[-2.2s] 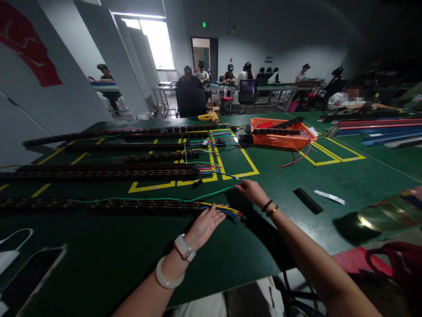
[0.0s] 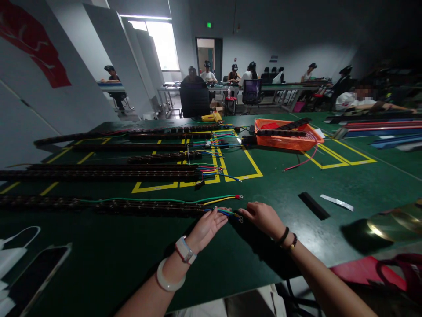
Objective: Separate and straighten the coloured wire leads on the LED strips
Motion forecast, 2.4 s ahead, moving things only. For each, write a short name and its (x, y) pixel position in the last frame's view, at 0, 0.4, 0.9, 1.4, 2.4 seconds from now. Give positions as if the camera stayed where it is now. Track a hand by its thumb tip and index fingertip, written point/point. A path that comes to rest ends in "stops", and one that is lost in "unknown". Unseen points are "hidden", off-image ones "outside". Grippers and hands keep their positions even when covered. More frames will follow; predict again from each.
right hand: (240, 211)/(249, 216) (240, 212)/(246, 219) (236, 212)/(244, 218) (233, 199)/(239, 202) (242, 197)/(238, 196)

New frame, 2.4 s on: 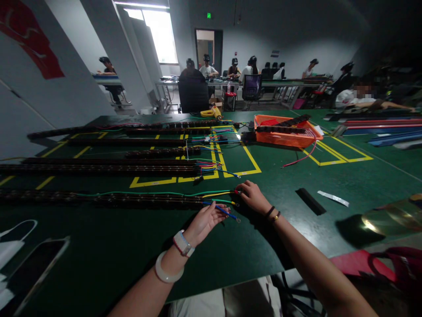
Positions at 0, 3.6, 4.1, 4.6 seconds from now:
left hand: (216, 202)/(224, 206) outside/(224, 294) (226, 207)/(229, 208) (218, 194)/(225, 193)
right hand: (240, 193)/(236, 191) (220, 206)/(217, 197) (220, 201)/(220, 201) (222, 202)/(218, 199)

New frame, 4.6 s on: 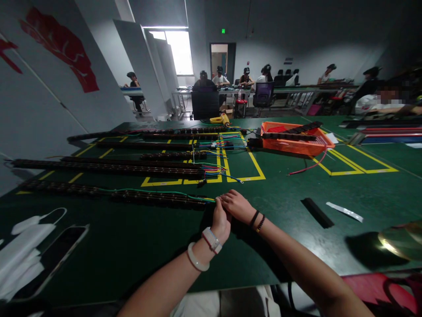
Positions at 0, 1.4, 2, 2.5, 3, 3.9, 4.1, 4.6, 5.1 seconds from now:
left hand: (219, 198)/(226, 197) (223, 199)/(228, 201) (223, 199)/(228, 201) (223, 200)/(228, 199) (223, 200)/(228, 200) (223, 202)/(227, 203) (223, 202)/(228, 203) (224, 200)/(229, 206) (223, 207)/(228, 213)
right hand: (223, 206)/(219, 203) (237, 219)/(242, 224) (238, 185)/(244, 189) (239, 189)/(247, 197) (238, 217)/(245, 217) (239, 203)/(247, 207) (242, 204)/(248, 209) (236, 213)/(240, 218) (235, 213)/(241, 219)

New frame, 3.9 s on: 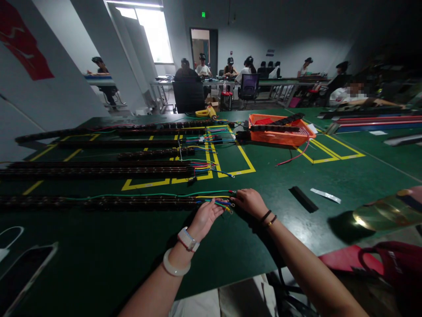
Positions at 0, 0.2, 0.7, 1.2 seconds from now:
left hand: (216, 199)/(220, 200) (216, 199)/(221, 200) (217, 197)/(222, 202) (217, 204)/(222, 210)
right hand: (232, 198)/(240, 201) (235, 199)/(241, 203) (229, 209)/(234, 214) (228, 208)/(235, 214)

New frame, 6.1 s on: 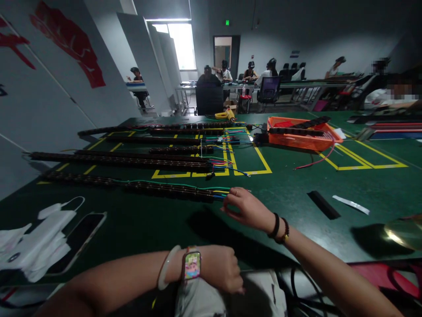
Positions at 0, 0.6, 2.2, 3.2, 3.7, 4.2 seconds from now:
long black LED strip with green wire: (132, 187) (130, 185) (132, 166) (128, 164) stops
short black LED strip with coloured leads: (181, 151) (181, 151) (181, 151) (181, 151) (181, 143) (167, 133)
left hand: (241, 290)/(228, 283) (205, 207)/(206, 220) (148, 166)/(134, 171) unknown
right hand: (224, 210)/(226, 208) (223, 201)/(225, 195) (220, 177)/(224, 179) (216, 150)/(218, 146) (210, 137)/(214, 137) (179, 119)/(189, 119)

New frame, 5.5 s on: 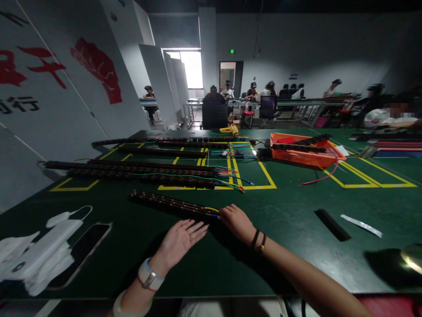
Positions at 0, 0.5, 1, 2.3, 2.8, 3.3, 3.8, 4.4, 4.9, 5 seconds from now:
left hand: (190, 221)/(197, 217) (241, 224)/(253, 240) unknown
right hand: (219, 218)/(219, 217) (229, 218)/(229, 217) (240, 232)/(237, 229) (225, 212)/(226, 214) (225, 223)/(228, 222) (227, 217)/(230, 219) (231, 224)/(225, 216) (241, 231)/(242, 225) (244, 221)/(244, 219) (244, 214)/(245, 213)

